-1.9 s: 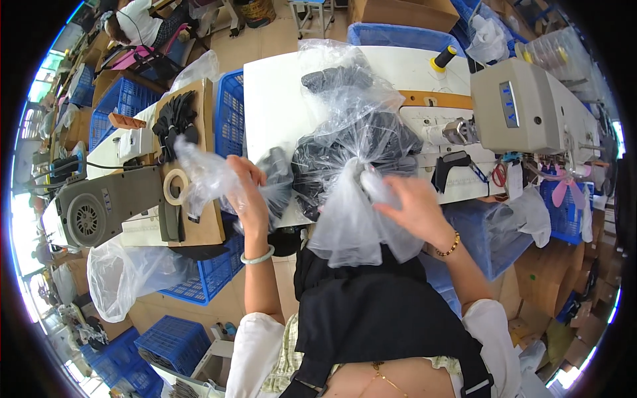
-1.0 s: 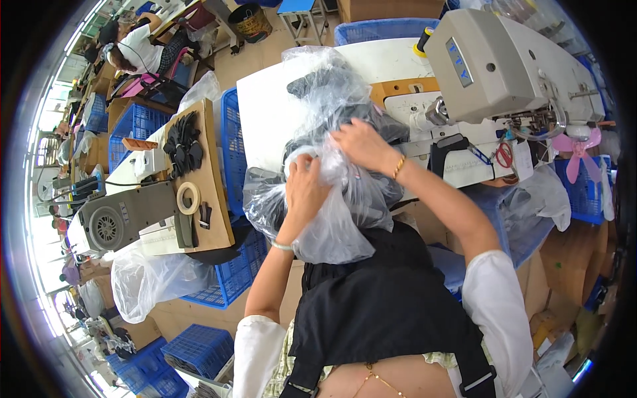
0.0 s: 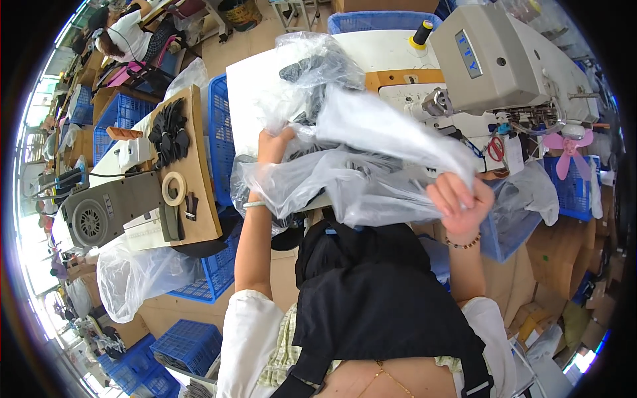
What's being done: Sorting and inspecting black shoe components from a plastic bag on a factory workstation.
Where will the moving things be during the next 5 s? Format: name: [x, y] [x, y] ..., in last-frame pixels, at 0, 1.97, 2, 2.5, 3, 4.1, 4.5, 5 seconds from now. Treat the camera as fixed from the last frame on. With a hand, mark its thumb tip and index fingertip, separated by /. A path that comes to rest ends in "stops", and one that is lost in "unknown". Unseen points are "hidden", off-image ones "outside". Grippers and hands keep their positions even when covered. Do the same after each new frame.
clear plastic bag with stickers: [398, 134] [420, 313] [412, 310] [463, 282] [423, 206] [374, 241] [309, 260] [294, 234]
large clear bag of black parts: [333, 174] [325, 157] stops
left hand: [291, 132]/[291, 125] [324, 107]/[357, 83] [335, 109]/[368, 85] [484, 189]/[513, 172] [323, 171]/[323, 158] [301, 151]/[296, 146] [245, 224]/[241, 222] [235, 256]/[239, 251]
right hand: [468, 185]/[459, 172] [381, 308]/[388, 288] [387, 263]/[391, 242] [363, 203]/[356, 180] [342, 211]/[325, 169] [275, 155]/[237, 121] [250, 249]/[220, 252] [328, 185]/[305, 171]

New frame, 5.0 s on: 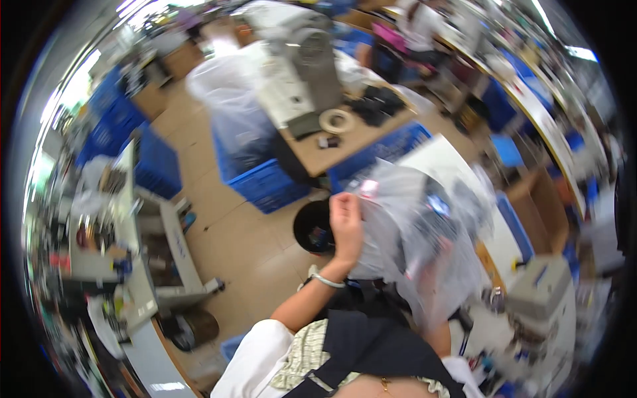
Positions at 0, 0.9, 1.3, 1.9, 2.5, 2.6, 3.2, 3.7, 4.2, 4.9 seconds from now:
clear plastic bag with stickers: [413, 239] [480, 246] [471, 213] [465, 218] [448, 213] stops
bundle of black and grey shoe pieces: hidden hidden hidden [463, 280] [453, 241] [434, 228] [423, 242] [428, 224] [426, 215] [438, 212]
bundle of black and grey shoe pieces: hidden hidden hidden [487, 284] [477, 240] [465, 217] [459, 227] [469, 225] [493, 211] [493, 211]
left hand: [355, 196]/[356, 198] [411, 195]/[405, 211] [381, 146]/[369, 158] [439, 235]/[460, 228] [428, 230]/[436, 225] [428, 217]/[429, 226] [424, 243]/[423, 225] [426, 222]/[426, 217] [437, 213]/[442, 207] [448, 226]/[448, 221]
right hand: [411, 252]/[420, 231] [446, 256]/[457, 238] [484, 259]/[482, 255] [483, 270]/[478, 268] [446, 237]/[466, 234] [425, 230]/[462, 223] [437, 252]/[450, 244] [448, 251]/[462, 242] [419, 248]/[447, 228] [453, 226]/[459, 219]

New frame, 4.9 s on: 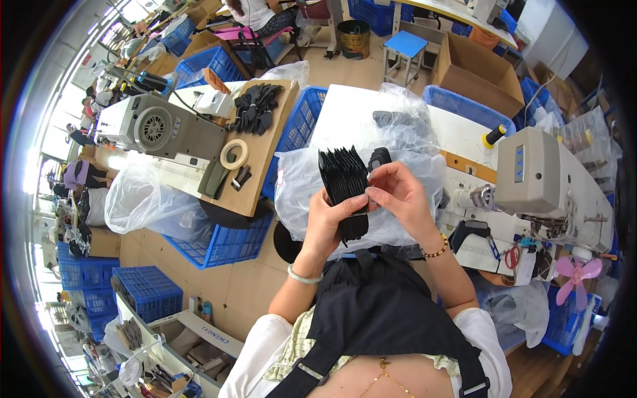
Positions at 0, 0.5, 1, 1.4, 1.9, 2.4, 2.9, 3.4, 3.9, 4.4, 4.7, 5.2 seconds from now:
bundle of black and grey shoe pieces: [346, 192] [352, 190] [353, 190] [352, 189] [356, 190] [359, 192] [359, 193] [362, 197] [364, 199] [364, 204] [365, 204] [372, 207]
left hand: [365, 198]/[365, 188] [369, 192]/[369, 182] [369, 194]/[369, 183] [370, 195]/[368, 181] [366, 190]/[372, 181] [371, 201]/[373, 184] [361, 195]/[371, 184] [363, 204]/[373, 190] [363, 211]/[370, 191] [357, 210]/[375, 200] [354, 208]/[375, 199] [379, 212]/[384, 201]
right hand: [371, 193]/[374, 179] [380, 186]/[375, 168] [370, 183]/[371, 172] [367, 181]/[371, 171] [372, 181]/[367, 167] [365, 189]/[374, 171] [371, 189]/[365, 158] [365, 191]/[370, 175] [363, 184]/[371, 172] [368, 187]/[355, 167] [367, 188]/[359, 168] [390, 197]/[392, 193]

